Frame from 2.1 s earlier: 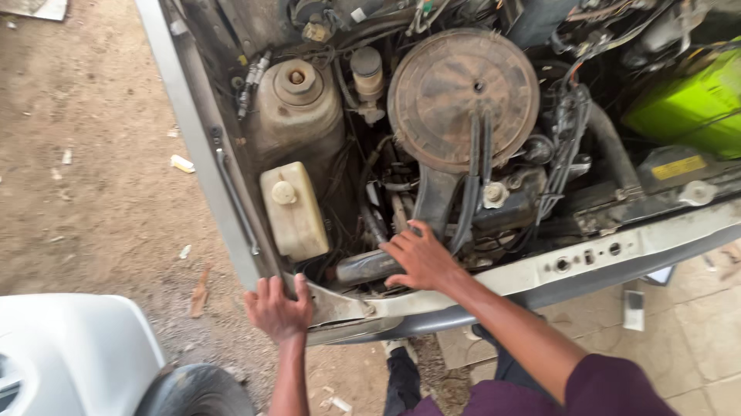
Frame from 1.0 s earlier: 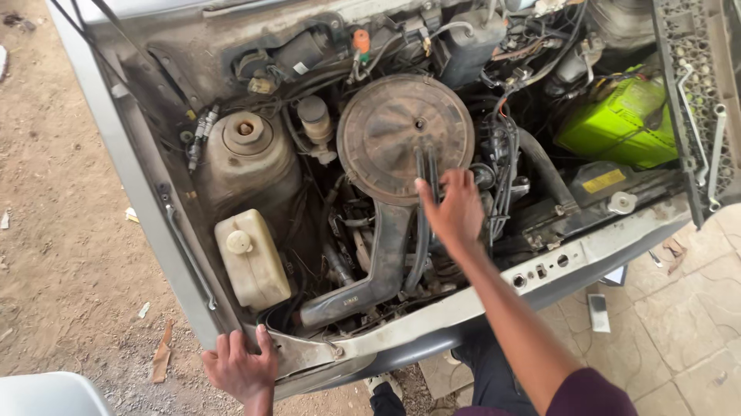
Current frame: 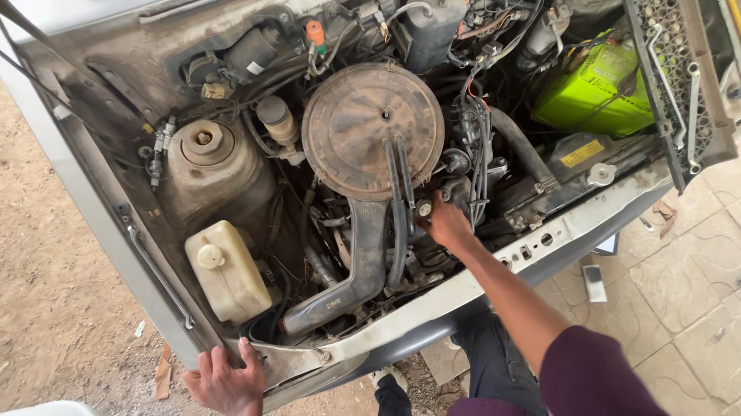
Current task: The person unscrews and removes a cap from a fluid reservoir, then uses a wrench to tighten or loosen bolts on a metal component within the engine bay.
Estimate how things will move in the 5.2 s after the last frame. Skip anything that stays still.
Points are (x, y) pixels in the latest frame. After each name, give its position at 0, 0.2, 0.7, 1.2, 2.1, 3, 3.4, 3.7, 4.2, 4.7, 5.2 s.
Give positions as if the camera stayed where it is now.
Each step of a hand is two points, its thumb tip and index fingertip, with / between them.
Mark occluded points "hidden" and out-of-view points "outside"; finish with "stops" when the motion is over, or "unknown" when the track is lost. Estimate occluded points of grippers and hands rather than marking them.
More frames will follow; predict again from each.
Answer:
right hand: (414, 220)/(442, 188) (417, 223)/(440, 194) (418, 226)/(438, 205) (423, 230)/(438, 204) (416, 225)/(434, 199) (418, 226)/(438, 201) (416, 228)/(434, 202) (414, 224)/(433, 203) (415, 225)/(431, 195) stops

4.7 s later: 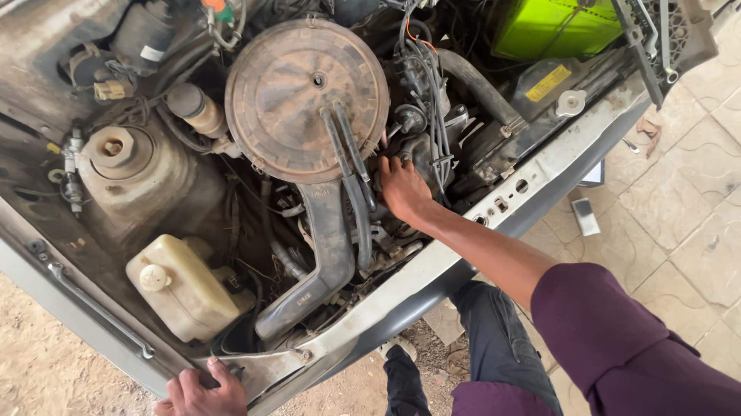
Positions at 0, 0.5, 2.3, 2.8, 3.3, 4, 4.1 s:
right hand: (389, 187)/(386, 164) (384, 201)/(386, 166) (372, 196)/(390, 162) (376, 199)/(388, 166) (382, 201)/(388, 167) (379, 199)/(384, 163) (377, 195)/(383, 162)

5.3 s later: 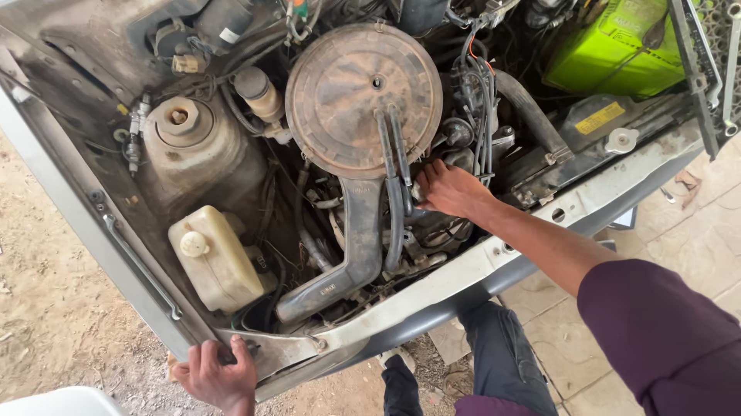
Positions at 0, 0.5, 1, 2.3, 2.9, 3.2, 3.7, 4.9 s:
whitish engine oil filler cap: (420, 191) (421, 190) hidden (381, 213) stops
left hand: (235, 338)/(226, 355) (236, 335)/(228, 354) (175, 342)/(190, 359) (160, 338)/(176, 351) stops
right hand: (420, 208)/(436, 178) (416, 204)/(429, 172) (356, 206)/(364, 202) (198, 264)/(195, 244) (201, 257)/(192, 236) (206, 246)/(196, 232) (187, 265)/(201, 226) (204, 263)/(222, 231)

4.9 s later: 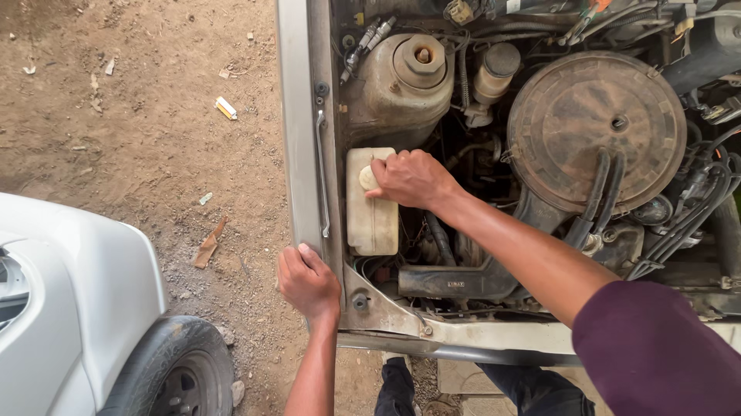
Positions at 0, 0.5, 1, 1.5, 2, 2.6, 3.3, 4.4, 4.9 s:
right hand: (367, 197)/(401, 176) (387, 197)/(391, 163) (382, 196)/(374, 166) (389, 179)/(370, 161) (391, 177)/(371, 163) (383, 200)/(355, 176) (372, 202)/(382, 167) (368, 199)/(379, 168) (366, 192)/(376, 165)

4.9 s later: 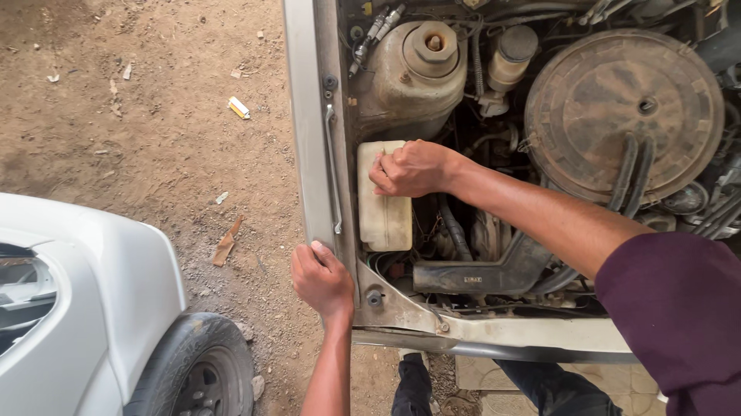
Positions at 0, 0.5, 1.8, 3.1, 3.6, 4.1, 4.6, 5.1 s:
round cream plastic reservoir cap: (383, 174) (384, 174) (405, 126) (377, 170) stops
right hand: (377, 186)/(387, 159) (377, 174)/(398, 165) (417, 116)/(400, 133) (379, 186)/(377, 154) (373, 182)/(374, 156) (375, 176)/(380, 159) (380, 192)/(385, 155) (372, 193)/(382, 162)

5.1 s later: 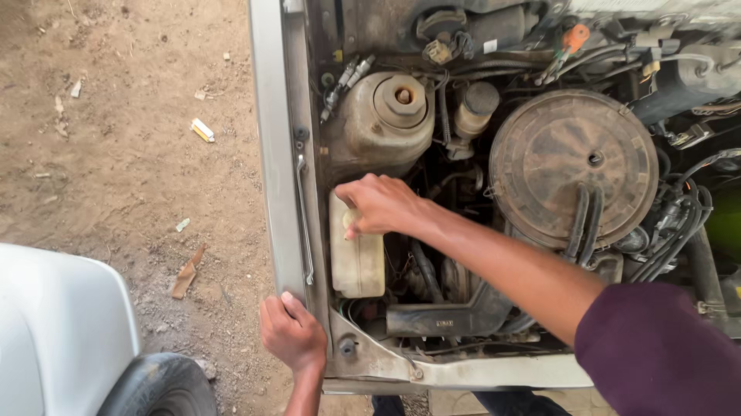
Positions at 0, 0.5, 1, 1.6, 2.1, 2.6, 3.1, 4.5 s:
round cream plastic reservoir cap: (353, 218) (353, 220) (355, 221) (354, 219) (362, 241) stops
left hand: (286, 293)/(290, 311) (286, 294)/(291, 311) (288, 294)/(289, 310) (285, 293)/(286, 306) (281, 300)/(284, 313) (282, 305)/(283, 317) (282, 304)/(285, 316) (276, 311)/(279, 323)
right hand: (349, 240)/(359, 208) (342, 235)/(362, 202) (337, 231)/(359, 205) (343, 240)/(370, 215) (374, 215)/(378, 201) (472, 234)/(453, 240) (475, 234)/(471, 236) (490, 141)/(481, 155)

